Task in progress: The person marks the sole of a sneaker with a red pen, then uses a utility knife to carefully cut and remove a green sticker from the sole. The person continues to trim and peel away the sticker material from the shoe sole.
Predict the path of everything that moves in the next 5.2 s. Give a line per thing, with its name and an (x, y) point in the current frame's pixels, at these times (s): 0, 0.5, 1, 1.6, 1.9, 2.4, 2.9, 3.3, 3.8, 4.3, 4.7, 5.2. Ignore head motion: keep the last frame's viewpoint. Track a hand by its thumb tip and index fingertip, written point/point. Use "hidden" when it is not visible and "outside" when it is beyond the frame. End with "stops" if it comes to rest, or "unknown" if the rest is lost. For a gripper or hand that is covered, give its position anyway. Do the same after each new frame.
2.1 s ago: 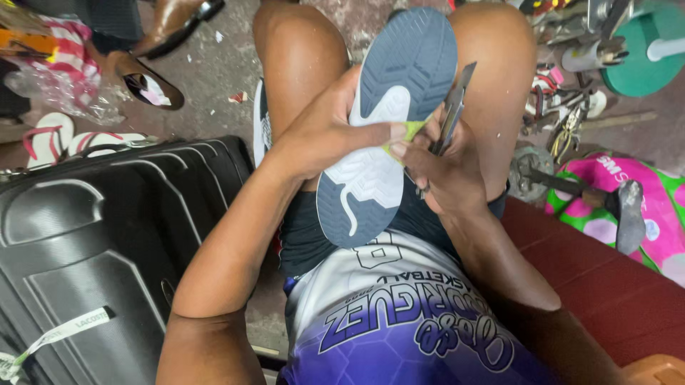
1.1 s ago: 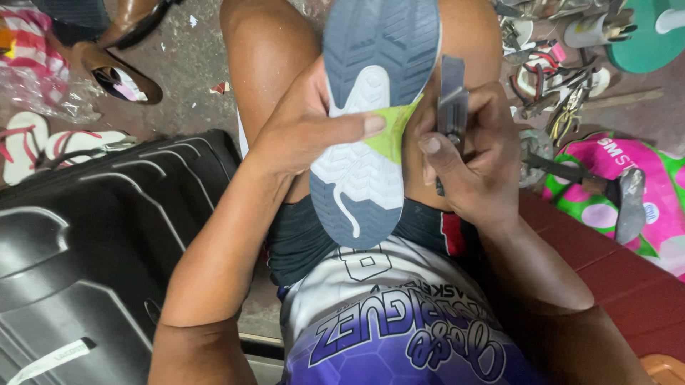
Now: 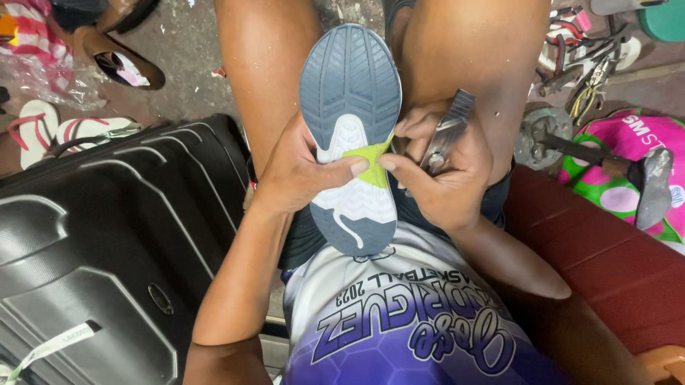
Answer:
metal utility knife: (444, 139) (443, 138) (429, 125) (421, 131) (429, 125) (414, 209) (408, 199) (405, 192) (406, 193) (413, 194) (418, 197) (420, 200)
left hand: (362, 164)/(359, 107) (364, 168)/(360, 117) (360, 173)/(354, 112) (358, 177)/(354, 120) (355, 170)/(355, 119) (365, 156)/(366, 111) (367, 153)/(369, 106) (369, 150)/(368, 107) (370, 151)/(367, 107) (368, 154)/(367, 107) (367, 155)/(369, 111) (366, 157)/(367, 117)
right hand: (387, 156)/(416, 128) (387, 158)/(415, 131) (379, 157)/(404, 117) (372, 170)/(402, 132) (404, 142)/(413, 119) (406, 208)/(406, 195) (396, 198)/(409, 198) (396, 201)/(406, 194) (403, 202)/(414, 195) (413, 205)/(421, 192) (414, 207)/(424, 196) (415, 209)/(424, 197)

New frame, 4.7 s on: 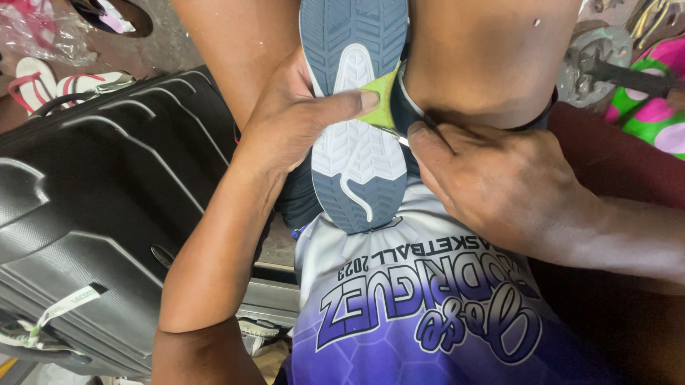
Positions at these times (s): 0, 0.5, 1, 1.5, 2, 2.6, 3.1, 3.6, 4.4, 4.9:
white sneaker with blue-grey sole: (355, 96) (353, 98) (341, 93) (334, 99) (342, 91) (347, 85) (350, 85) (355, 89) (356, 93) (325, 83)
metal utility knife: (428, 151) (430, 155) (436, 159) (435, 164) (425, 152) (401, 136) (399, 133) (400, 136) (423, 145) (519, 17)
left hand: (368, 102)/(369, 46) (366, 105)/(367, 54) (354, 105)/(357, 48) (344, 115)/(348, 53) (351, 90)/(353, 41) (358, 85)/(357, 42) (360, 82)/(360, 39) (368, 87)/(364, 40) (369, 93)/(367, 43) (342, 93)/(334, 4)
right hand: (424, 162)/(436, 149) (425, 166)/(436, 150) (432, 169)/(435, 146) (437, 184)/(435, 144) (430, 166)/(427, 138) (394, 143)/(415, 139) (396, 137)/(417, 139) (401, 148)/(417, 143) (424, 151)/(442, 148) (437, 55)/(450, 14)

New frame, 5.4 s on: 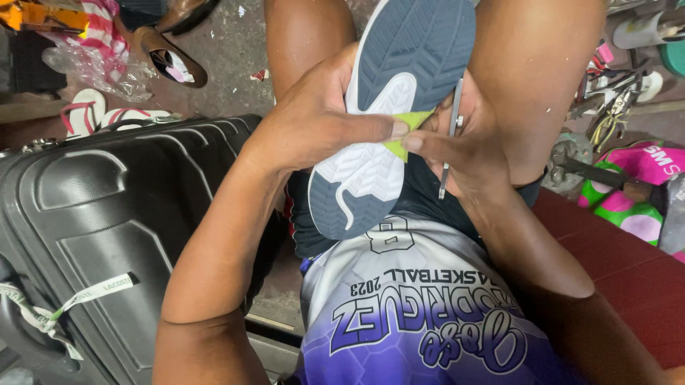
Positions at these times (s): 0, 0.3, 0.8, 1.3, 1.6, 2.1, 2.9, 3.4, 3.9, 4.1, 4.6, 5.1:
white sneaker with blue-grey sole: (385, 115) (391, 115) (420, 73) (376, 40) (358, 44) (296, 70) (319, 82) stops
metal utility knife: (452, 130) (446, 142) (455, 132) (420, 117) (402, 120) (472, 129) (434, 124) (424, 113) stops
left hand: (396, 129)/(409, 59) (406, 130)/(418, 60) (358, 193)/(330, 185) (389, 116)/(392, 105) (365, 87)/(382, 79) (317, 93)/(286, 55) (366, 118)/(354, 90) (367, 120)/(359, 94) (371, 117)/(362, 96) (370, 115)/(362, 95) (368, 112)/(360, 90) (368, 114)/(356, 85)
right hand: (410, 137)/(422, 66) (413, 135)/(417, 78) (440, 99)/(469, 86) (402, 68)/(406, 40) (378, 73)/(383, 63) (516, 72)/(478, 67) (414, 136)/(420, 111) (410, 128)/(420, 116) (406, 127)/(428, 123) (410, 133)/(432, 124) (410, 135)/(431, 124) (417, 140)/(432, 123)

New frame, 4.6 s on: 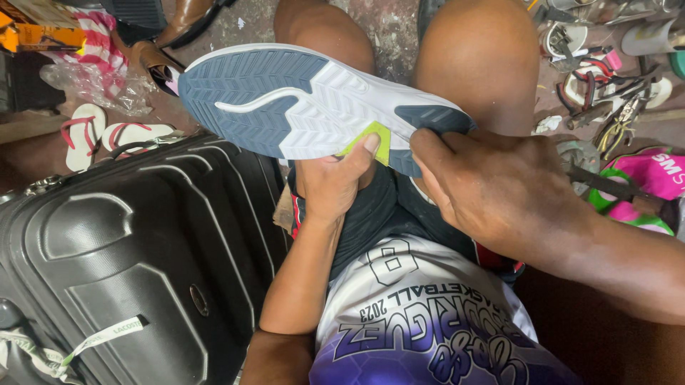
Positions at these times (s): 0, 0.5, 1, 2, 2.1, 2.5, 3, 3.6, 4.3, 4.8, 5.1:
white sneaker with blue-grey sole: (326, 110) (327, 108) (330, 109) (328, 112) (327, 111) (329, 112) (318, 113) (342, 86) (366, 91) (400, 103) (403, 125)
metal utility knife: (432, 153) (432, 153) (437, 154) (449, 165) (453, 169) (435, 157) (470, 166) (419, 196) (409, 176) (439, 174) (452, 180)
left hand: (372, 140)/(364, 117) (372, 143)/(360, 112) (375, 142)/(362, 114) (377, 147)/(367, 127) (375, 146)/(368, 127) (379, 148)/(373, 131) (363, 146)/(347, 109) (362, 110)/(334, 71) (377, 123)/(380, 104) (355, 222)/(309, 213) (405, 165)/(386, 112)
right hand: (416, 171)/(438, 161) (423, 176)/(439, 159) (428, 178)/(448, 166) (437, 187)/(457, 176) (433, 182)/(461, 176) (422, 170)/(444, 163) (444, 168)/(462, 151) (424, 126)/(415, 145) (405, 106)/(407, 109) (404, 128)/(404, 87) (408, 150)/(412, 89)

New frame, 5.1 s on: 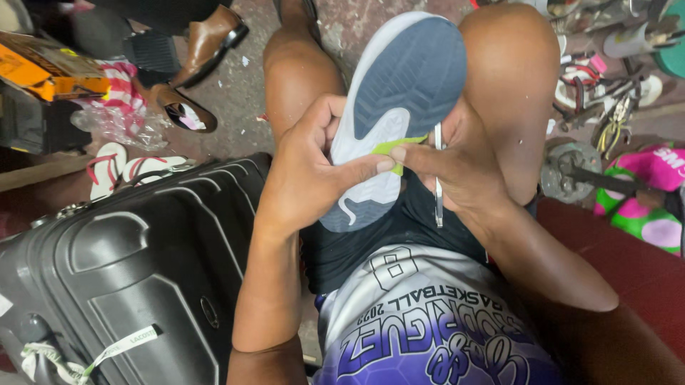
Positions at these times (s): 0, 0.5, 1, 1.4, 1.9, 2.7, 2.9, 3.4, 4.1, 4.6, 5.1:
white sneaker with blue-grey sole: (387, 124) (392, 131) (399, 129) (399, 130) (400, 129) (408, 131) stops
metal utility knife: (438, 171) (505, 152) (447, 152) (441, 149) (438, 149) (444, 150) (446, 151) (449, 150) (452, 153) (454, 152) (448, 149)
left hand: (391, 158)/(370, 114) (393, 155)/(379, 125) (399, 151)/(384, 121) (403, 150)/(385, 125) (403, 149)/(386, 125) (408, 151)/(392, 127) (411, 152)/(395, 126) stops
right hand: (394, 146)/(394, 93) (499, 128)/(487, 108) (450, 164)/(424, 136) (451, 166)/(416, 129) (456, 168)/(422, 132) (459, 159)/(447, 142) (462, 159)/(459, 153) (462, 166)/(442, 142) (462, 175)/(450, 142) (478, 170)/(457, 142) (456, 164)/(441, 134)

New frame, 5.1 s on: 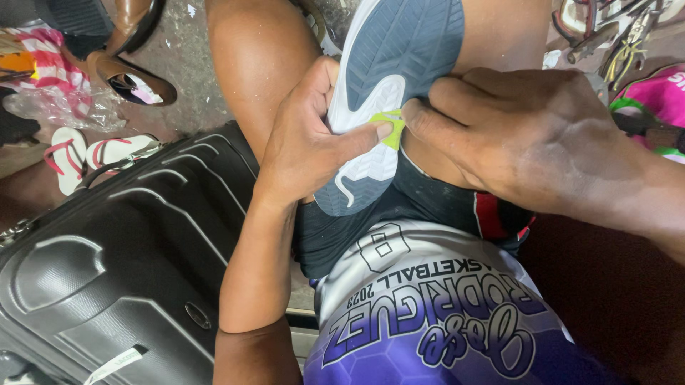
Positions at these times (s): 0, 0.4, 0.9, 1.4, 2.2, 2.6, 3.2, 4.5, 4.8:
metal utility knife: (431, 122) (433, 118) (439, 113) (434, 120) (427, 122) (430, 122) (441, 119) (479, 115) (485, 121)
left hand: (384, 126)/(367, 92) (383, 126)/(366, 90) (383, 126)/(367, 90) (387, 127)/(368, 92) (389, 128)/(368, 97) (388, 126)/(366, 93) (386, 127)/(369, 92) (387, 139)/(370, 100) (385, 140)/(368, 103)
right hand: (443, 137)/(420, 105) (450, 138)/(418, 101) (445, 139)/(427, 101) (450, 147)/(421, 105) (463, 137)/(438, 119) (423, 141)/(456, 133) (468, 141)/(448, 115) (475, 116)/(461, 91) (476, 123)/(472, 102)

